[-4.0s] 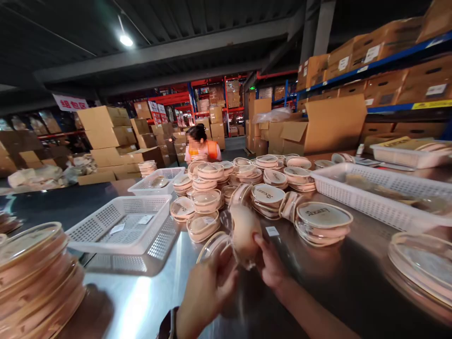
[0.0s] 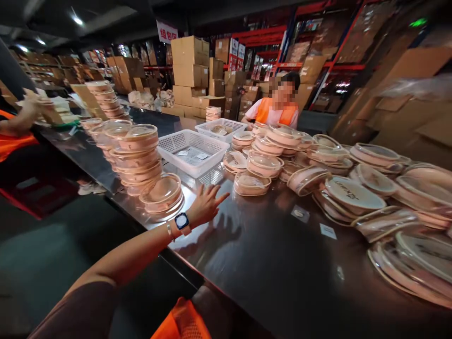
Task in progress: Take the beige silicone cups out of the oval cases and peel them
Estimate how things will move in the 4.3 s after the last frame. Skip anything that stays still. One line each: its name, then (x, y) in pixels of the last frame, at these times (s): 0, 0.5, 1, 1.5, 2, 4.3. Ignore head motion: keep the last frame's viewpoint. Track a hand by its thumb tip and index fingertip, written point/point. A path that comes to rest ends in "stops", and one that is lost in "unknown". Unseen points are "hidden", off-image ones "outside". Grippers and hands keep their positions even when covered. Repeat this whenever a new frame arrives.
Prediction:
oval clear case with cream trim: (252, 183) (259, 194) (266, 215) (276, 208) (275, 220) (244, 196)
left hand: (216, 208)/(227, 191) (251, 194)/(250, 192) (256, 205)/(255, 195) (270, 221)/(256, 199) (251, 212)/(258, 203) (232, 173)/(236, 181)

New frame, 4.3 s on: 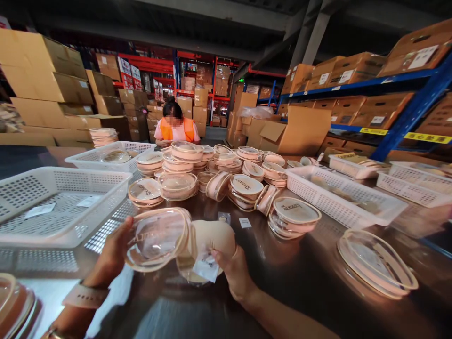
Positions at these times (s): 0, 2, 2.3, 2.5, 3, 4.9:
oval clear case with cream trim: (158, 238) (147, 239) (147, 239) (147, 239) (147, 239) outside
beige silicone cup in film: (210, 243) (181, 294) (187, 297) (189, 295) (195, 287) hidden
left hand: (132, 214)/(147, 220) (192, 252)/(186, 254) unknown
right hand: (210, 250)/(214, 236) (181, 313)/(170, 305) outside outside outside/(189, 311) outside/(245, 329)

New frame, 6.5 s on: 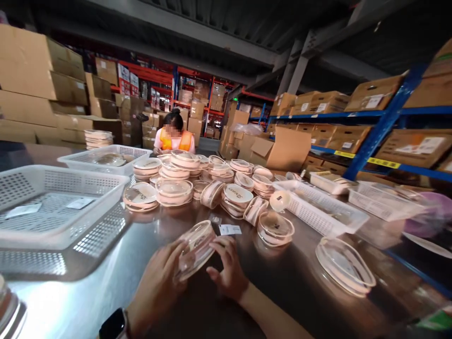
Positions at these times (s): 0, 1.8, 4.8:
oval clear case with cream trim: (196, 250) (210, 252) (190, 259)
left hand: (177, 269)/(187, 243) (188, 268)/(184, 233) (163, 253)/(160, 249)
right hand: (211, 270)/(209, 247) (222, 242)/(217, 236) (216, 248)/(214, 252)

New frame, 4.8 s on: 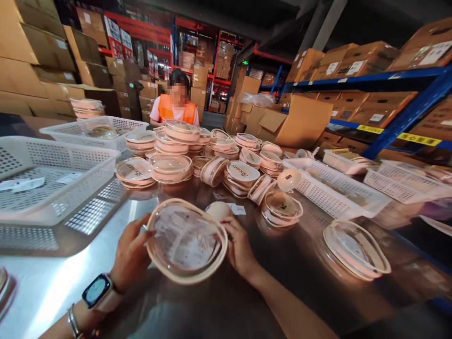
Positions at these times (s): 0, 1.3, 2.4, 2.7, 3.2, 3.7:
oval clear case with cream trim: (186, 240) (150, 198) stops
beige silicone cup with black label: hidden (167, 228) (191, 259) (191, 261) stops
beige silicone cup in film: (219, 213) (186, 291) stops
left hand: (157, 234)/(153, 230) (173, 230)/(174, 225) (194, 270)/(195, 267) (194, 266)/(194, 271) (195, 263)/(196, 269) (195, 277)/(191, 276)
right hand: (216, 232)/(214, 235) (199, 260)/(197, 233) (196, 300)/(199, 286) (196, 300)/(199, 292) (196, 298)/(201, 299) (194, 304)/(197, 301)

